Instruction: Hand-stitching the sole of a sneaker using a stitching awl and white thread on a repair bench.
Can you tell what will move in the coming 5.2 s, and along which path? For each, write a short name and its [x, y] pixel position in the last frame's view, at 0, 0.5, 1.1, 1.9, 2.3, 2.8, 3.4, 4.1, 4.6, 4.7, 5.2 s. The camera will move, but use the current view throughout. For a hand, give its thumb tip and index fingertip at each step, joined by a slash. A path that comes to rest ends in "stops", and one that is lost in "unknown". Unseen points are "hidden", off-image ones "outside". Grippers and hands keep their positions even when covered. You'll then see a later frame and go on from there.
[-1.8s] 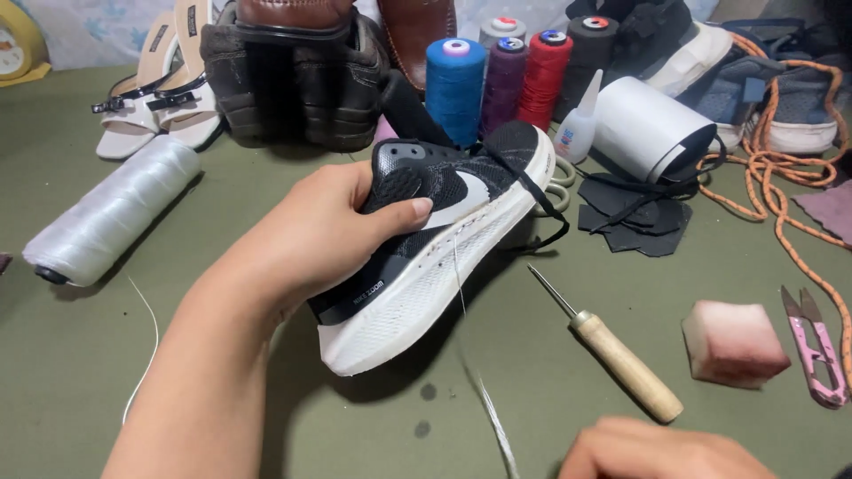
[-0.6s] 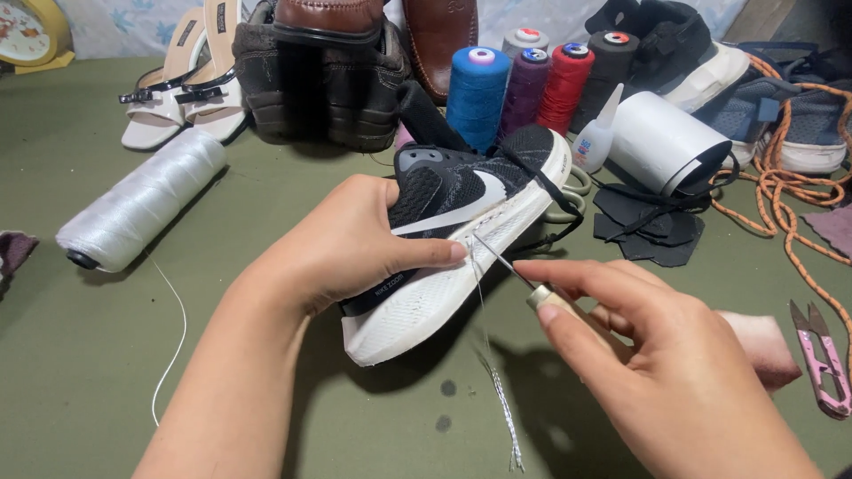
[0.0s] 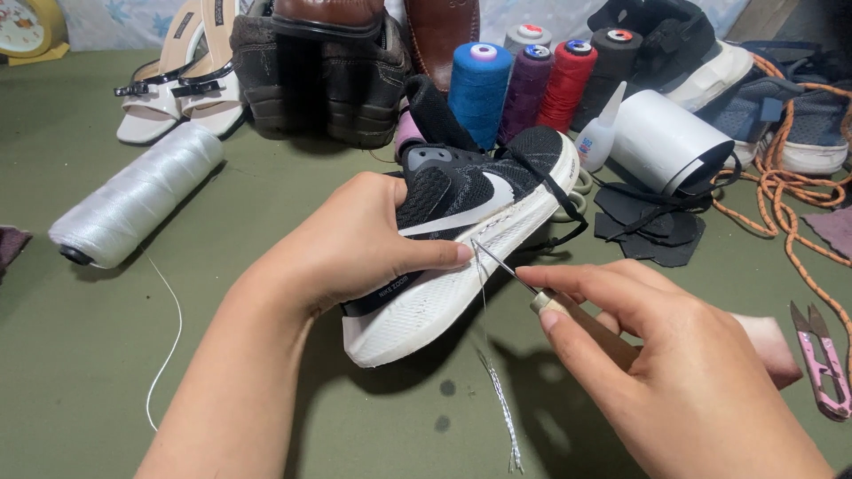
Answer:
wooden-handled stitching awl: [556, 314] [566, 308] [575, 297] [587, 280] [579, 291] [574, 284] [571, 293] [568, 298] [571, 289] [575, 292] [566, 298]
left hand: [467, 261]/[464, 241] [468, 262]/[469, 239] [469, 264]/[468, 237] [469, 263]/[469, 239] [471, 267]/[468, 242] [470, 268]/[470, 232] [470, 265]/[466, 237] [467, 261]/[458, 238] [470, 264]/[461, 238] [470, 264]/[462, 240] [475, 272]/[425, 252]
right hand: [552, 319]/[520, 283] [559, 323]/[523, 279] [563, 310]/[547, 286] [565, 267]/[567, 241] [561, 311]/[550, 275] [562, 290]/[551, 277] [555, 311]/[530, 298] [542, 305]/[530, 298] [538, 298]/[525, 291] [535, 289]/[526, 292] [533, 300]/[523, 297]

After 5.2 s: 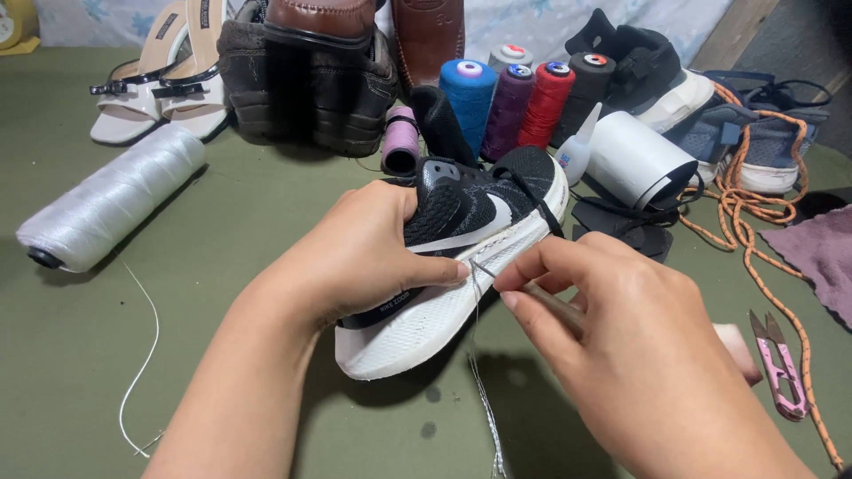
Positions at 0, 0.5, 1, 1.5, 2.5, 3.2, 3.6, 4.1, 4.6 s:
black Nike sneaker with white sole: [455, 249] [456, 249] [461, 253] [461, 253] [509, 264] [497, 236] [503, 225] stops
wooden-handled stitching awl: [549, 303] [533, 310] [537, 314] [535, 317] [576, 406] [543, 385] hidden hidden hidden
white stitching thread: [477, 370] [477, 370] [477, 370] [477, 370] [341, 341] [316, 321] [326, 315] stops
left hand: [461, 278]/[414, 258] [461, 289]/[461, 228] [463, 294]/[464, 245] [465, 295]/[469, 242] [562, 380]/[493, 376] [479, 339]/[492, 336] [463, 323]/[480, 322] stops
right hand: [517, 306]/[507, 303] [521, 311]/[511, 282] [524, 318]/[511, 289] [515, 329]/[518, 260] [541, 409]/[559, 328] [509, 370]/[553, 319] [523, 360]/[549, 309] [519, 358]/[552, 312] [516, 352]/[551, 301]

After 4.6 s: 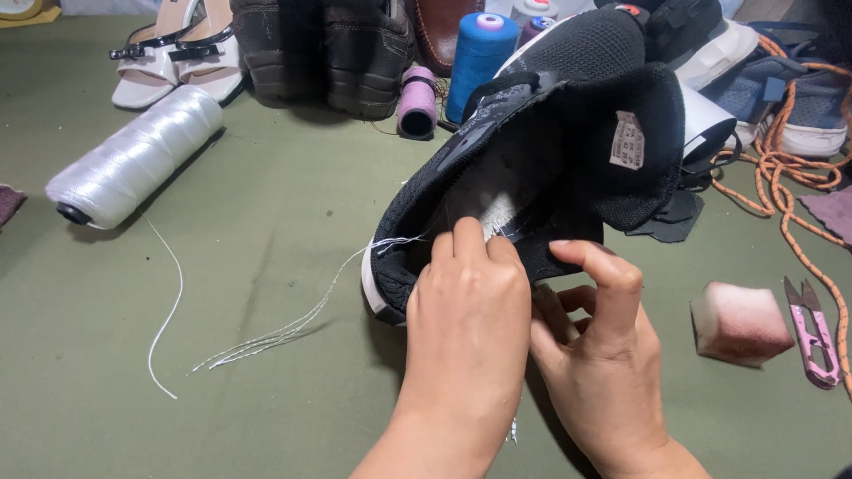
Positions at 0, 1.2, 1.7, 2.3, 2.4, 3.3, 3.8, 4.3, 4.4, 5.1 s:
black Nike sneaker with white sole: [522, 176] [519, 180] [530, 191] [538, 208] [537, 210] [536, 194] [508, 239] stops
wooden-handled stitching awl: hidden [541, 318] [542, 322] [560, 311] [559, 315] [592, 318] [675, 295] [611, 291] stops
white stitching thread: [338, 273] [342, 259] [361, 254] [366, 244] [367, 247] [372, 234] [559, 213] [552, 240] [549, 239] [541, 241]
left hand: [475, 281]/[493, 281] [477, 273]/[499, 283] [482, 270]/[502, 270] [482, 255]/[485, 249] [483, 255]/[485, 250] [496, 244]/[492, 234] [520, 211]/[491, 226] [516, 222]/[498, 236] [516, 222]/[499, 232] [504, 205]/[513, 224]
right hand: [530, 310]/[568, 255] [548, 316]/[525, 300] [553, 325]/[538, 301] [558, 323]/[537, 289] [558, 324]/[537, 292] [584, 326]/[562, 293] [652, 298]/[633, 263] [596, 299]/[577, 272] [593, 294]/[574, 270] [583, 290]/[559, 272]

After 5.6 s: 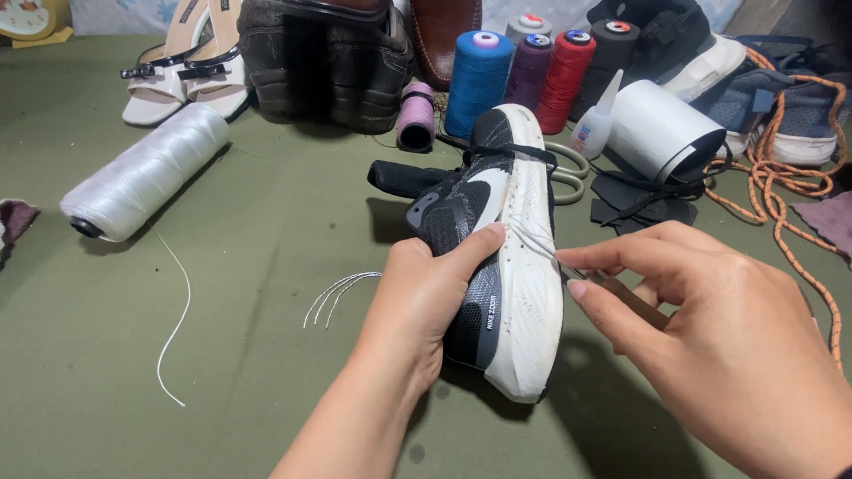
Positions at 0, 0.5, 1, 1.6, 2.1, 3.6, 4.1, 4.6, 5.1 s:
wooden-handled stitching awl: [606, 285] [597, 280] [583, 272] [618, 250] stops
left hand: [500, 227]/[492, 242] [515, 238]/[501, 239] [525, 245]/[501, 241] stops
right hand: [582, 290]/[559, 273] [564, 278]/[546, 267] [573, 263]/[556, 209] [604, 245]/[556, 244] [606, 249]/[559, 244] stops

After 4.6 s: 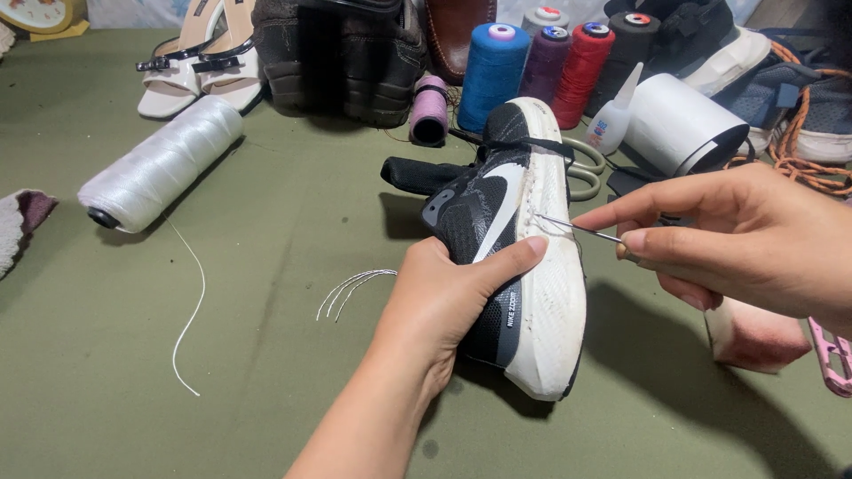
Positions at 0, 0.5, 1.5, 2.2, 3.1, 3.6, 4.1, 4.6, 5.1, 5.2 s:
wooden-handled stitching awl: [642, 247] [645, 246] [638, 255] [641, 261] [659, 247] [657, 251] [657, 256] [659, 256] [710, 211] [831, 146]
white stitching thread: [555, 230] [557, 227] [555, 230] [558, 237] [577, 230] [569, 233] [570, 236] [570, 236] [601, 163] [655, 146]
left hand: [542, 246]/[512, 240] [542, 243]/[508, 242] [541, 244]/[513, 239] [544, 245]/[513, 241] [566, 251]/[517, 243] [559, 253]/[518, 246] stops
right hand: [627, 243]/[575, 232] [627, 243]/[577, 235] [622, 247]/[570, 233] [626, 252]/[573, 240] [662, 234]/[602, 248] [640, 239]/[602, 241] [643, 242]/[600, 243] [650, 241]/[604, 244] [719, 150]/[683, 118] [838, 109]/[822, 69]

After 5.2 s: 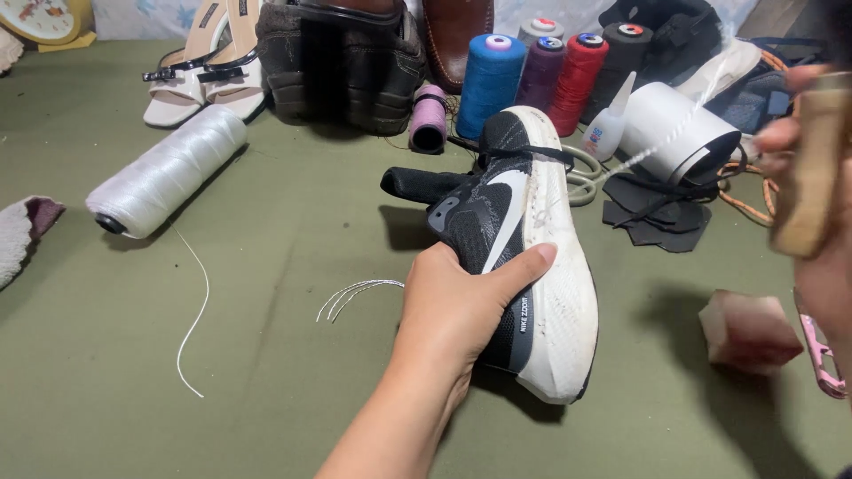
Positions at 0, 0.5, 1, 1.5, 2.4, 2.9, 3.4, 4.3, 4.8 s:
black Nike sneaker with white sole: [524, 249] [521, 247] [516, 248] [515, 253] [506, 247] [505, 248] [506, 248] [523, 251] [510, 224]
wooden-handled stitching awl: [815, 153] [644, 299] [615, 265] [626, 313] [672, 348] [702, 371] [702, 371] [651, 322] [633, 304]
white stitching thread: [646, 153] [564, 226] [553, 229] [562, 248] [569, 300] [522, 295] [518, 286] [549, 294] [570, 261]
left hand: [549, 253]/[516, 248] [544, 243]/[502, 261] [530, 240]/[502, 256] [426, 205]/[441, 281] [449, 281]/[468, 273] [442, 285]/[462, 279] [446, 283]/[465, 276] [520, 255]/[514, 281] [503, 212]/[471, 219]
right hand: [820, 117]/[805, 79] [625, 298]/[614, 278] [578, 222]/[572, 212] [587, 238]/[601, 287] [530, 292]/[549, 313] [530, 299]/[537, 312] [535, 292]/[524, 298] [569, 301]/[549, 301] [615, 297]/[617, 317]

